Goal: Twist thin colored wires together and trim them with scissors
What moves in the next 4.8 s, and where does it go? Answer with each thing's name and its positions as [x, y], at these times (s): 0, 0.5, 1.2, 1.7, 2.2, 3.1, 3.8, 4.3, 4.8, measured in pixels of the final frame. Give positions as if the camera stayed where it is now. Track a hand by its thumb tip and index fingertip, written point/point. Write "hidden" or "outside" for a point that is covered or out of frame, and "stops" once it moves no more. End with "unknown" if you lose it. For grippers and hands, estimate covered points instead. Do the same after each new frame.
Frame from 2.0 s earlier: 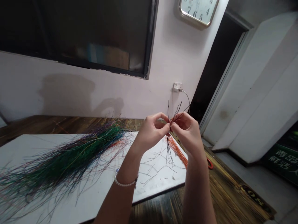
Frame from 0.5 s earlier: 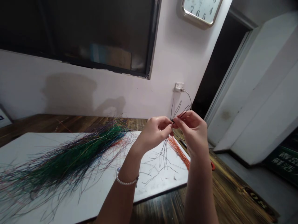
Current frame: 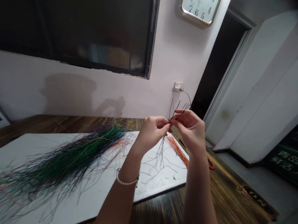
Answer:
small bundle of dark wires: [169, 126] [168, 126] [170, 127] [170, 124] [173, 124] [173, 122] [180, 121] [181, 118] [183, 120]
right hand: [174, 121]/[176, 114] [173, 121]/[173, 116] [176, 117]/[179, 108] [179, 114]/[181, 117] [180, 115]/[184, 113] [183, 115]/[182, 116] [191, 111]/[187, 112] [195, 111]/[192, 112] [195, 113]/[193, 112]

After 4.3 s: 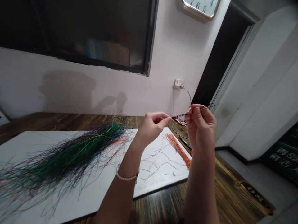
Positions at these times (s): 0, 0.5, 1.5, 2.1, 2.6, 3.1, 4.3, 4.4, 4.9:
small bundle of dark wires: [181, 115] [183, 117] [187, 112] [193, 111] [198, 111] [197, 111] [195, 112] [196, 112] [198, 112]
left hand: [173, 119]/[173, 124] [174, 122]/[174, 127] [174, 122]/[174, 127] [181, 121]/[179, 128] [182, 122]/[178, 130] [182, 123]/[177, 130] [184, 123]/[188, 125] [184, 123]/[188, 124] [183, 121]/[187, 122]
right hand: [196, 108]/[192, 108] [196, 109]/[193, 109] [193, 111]/[193, 104] [180, 117]/[181, 113] [184, 115]/[187, 109] [186, 114]/[190, 112] [186, 115]/[190, 117] [186, 113]/[191, 117] [189, 111]/[194, 115]

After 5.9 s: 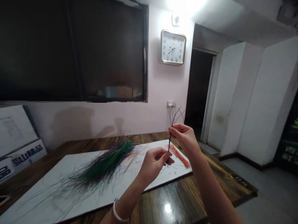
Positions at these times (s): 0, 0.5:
small bundle of dark wires: [170, 138] [163, 171]
left hand: [172, 153]/[172, 159] [166, 201]/[171, 200]
right hand: [168, 129]/[171, 130] [159, 184]/[158, 188]

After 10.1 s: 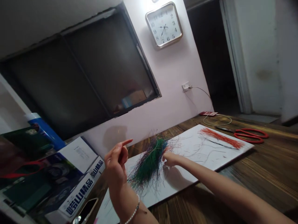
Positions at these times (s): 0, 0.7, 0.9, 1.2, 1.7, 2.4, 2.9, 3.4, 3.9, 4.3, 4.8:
small bunch of thin yellow wires: hidden [160, 133] [164, 133] [163, 131] [164, 133] [171, 139] [173, 139] [167, 134] [162, 135] [160, 135] [185, 118]
left hand: [121, 144]/[130, 140] [161, 133]/[166, 135] [164, 132]/[168, 136] [165, 132]/[168, 136] [167, 135]/[171, 139] [171, 141]/[172, 145] [151, 152]/[154, 151] [150, 135]/[149, 134] [160, 132]/[159, 131] [163, 133]/[164, 133] [147, 154]/[146, 153]

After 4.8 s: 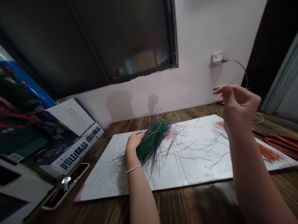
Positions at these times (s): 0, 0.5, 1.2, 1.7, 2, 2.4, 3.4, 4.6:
small bunch of thin yellow wires: [223, 103] [226, 109] [206, 110] [166, 120] [164, 119] [197, 111] [204, 110] [167, 123]
right hand: [225, 86]/[216, 93] [227, 85]/[219, 96] [204, 91]/[200, 102] [164, 115]/[162, 123] [167, 114]/[162, 119] [199, 96]/[196, 103] [205, 93]/[204, 98] [167, 123]/[163, 123]

